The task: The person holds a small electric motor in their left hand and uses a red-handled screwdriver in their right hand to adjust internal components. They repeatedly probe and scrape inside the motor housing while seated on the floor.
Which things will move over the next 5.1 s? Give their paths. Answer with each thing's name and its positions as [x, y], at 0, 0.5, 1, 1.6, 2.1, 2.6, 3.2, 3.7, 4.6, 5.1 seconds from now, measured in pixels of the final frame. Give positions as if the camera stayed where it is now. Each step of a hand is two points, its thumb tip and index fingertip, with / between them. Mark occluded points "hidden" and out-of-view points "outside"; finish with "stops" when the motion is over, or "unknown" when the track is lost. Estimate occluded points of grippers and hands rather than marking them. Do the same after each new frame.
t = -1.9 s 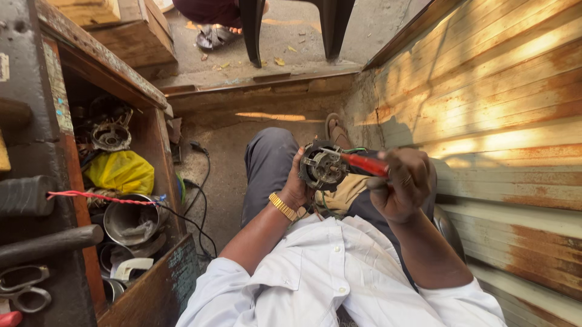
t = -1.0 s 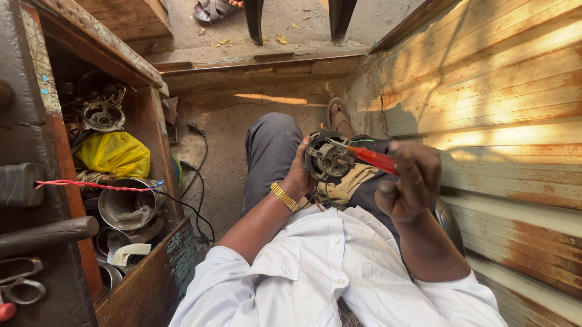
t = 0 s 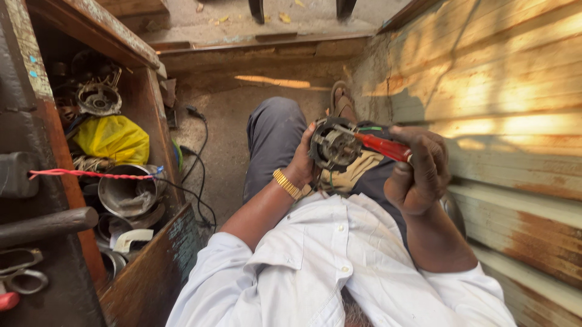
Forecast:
right hand: [396, 163]/[415, 136] [396, 169]/[420, 147] [397, 174]/[424, 141] [408, 164]/[434, 139] [411, 158]/[440, 131] [399, 160]/[423, 131] [402, 147]/[439, 126] [400, 152]/[423, 129] [395, 155]/[418, 135] [395, 154]/[427, 129]

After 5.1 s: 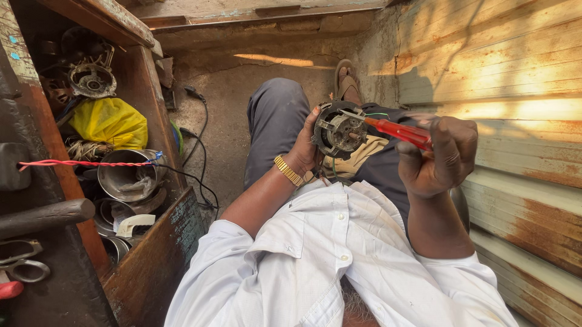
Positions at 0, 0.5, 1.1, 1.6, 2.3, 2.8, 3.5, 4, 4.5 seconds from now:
right hand: [402, 146]/[438, 120] [404, 145]/[439, 115] [416, 137]/[446, 107] [410, 140]/[439, 111] [402, 147]/[423, 120] [402, 139]/[430, 117] [404, 146]/[436, 121] [399, 150]/[431, 128] [406, 148]/[432, 128]

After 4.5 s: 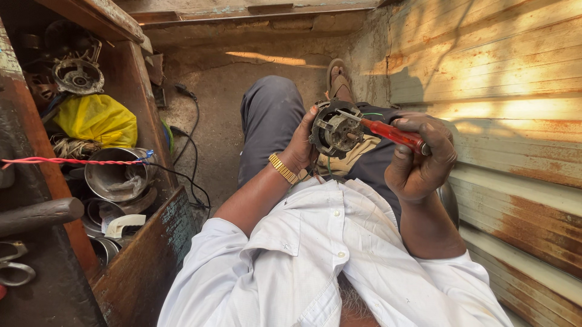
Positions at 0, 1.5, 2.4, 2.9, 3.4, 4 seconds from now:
red-handled screwdriver: [384, 131] [384, 128] [387, 128] [388, 135] [365, 182] [305, 245]
left hand: [313, 105]/[342, 110] [313, 104]/[342, 110] [312, 105]/[340, 111] [309, 108]/[337, 113] [284, 130]/[318, 126] [159, 279]/[159, 225]
right hand: [401, 145]/[428, 125] [391, 139]/[430, 122] [394, 138]/[434, 119] [397, 146]/[438, 124] [370, 187]/[387, 173] [339, 255]/[369, 235]

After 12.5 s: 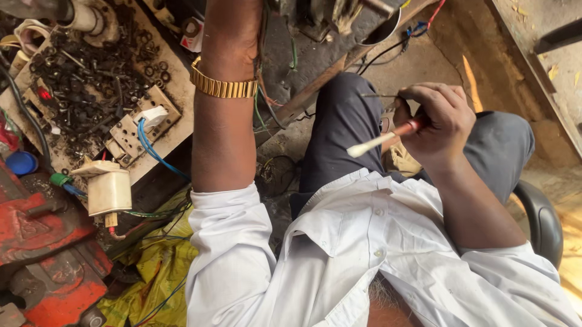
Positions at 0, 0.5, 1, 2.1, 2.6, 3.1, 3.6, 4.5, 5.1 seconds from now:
red-handled screwdriver: [393, 134] [401, 137] [394, 133] [440, 137] [433, 139] [437, 147] [428, 151] [475, 127] [431, 116]
long thin metal bolt: [380, 95] [372, 104] [344, 121] [412, 135] [407, 137] [406, 137] [397, 143] [403, 124] [380, 55]
right hand: [396, 102]/[404, 94] [391, 107]/[399, 101] [376, 116]/[370, 109] [429, 141]/[431, 122] [429, 143]/[428, 130] [421, 141]/[423, 129] [414, 145]/[414, 136] [420, 130]/[428, 121] [390, 75]/[400, 69]

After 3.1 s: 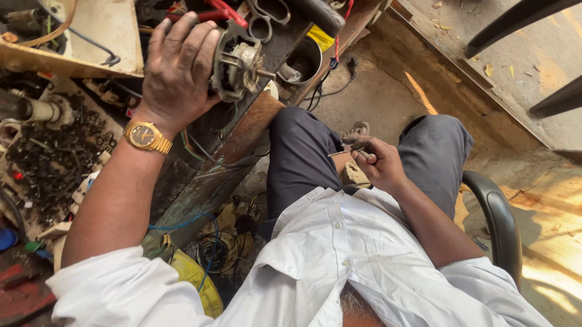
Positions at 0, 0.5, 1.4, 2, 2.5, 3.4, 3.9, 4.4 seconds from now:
red-handled screwdriver: [368, 156] [363, 161] [383, 133] [320, 132] [312, 139] [287, 120] [267, 123] [233, 124]
long thin metal bolt: [340, 153] [336, 159] [329, 142] [273, 94] [266, 95] [262, 86] hidden hidden
left hand: [230, 76]/[211, 32] [236, 118]/[236, 41] [240, 92]/[218, 34] [239, 94]/[218, 39] [239, 92]/[221, 39] [241, 94]/[229, 53] [238, 94]/[230, 61] [256, 108]/[221, 40]
right hand: [354, 153]/[352, 143] [350, 158]/[348, 150] [344, 145]/[347, 136] [286, 107]/[288, 102] [279, 109]/[280, 104] [271, 90]/[272, 81] [266, 95]/[259, 83] [263, 99]/[247, 80]

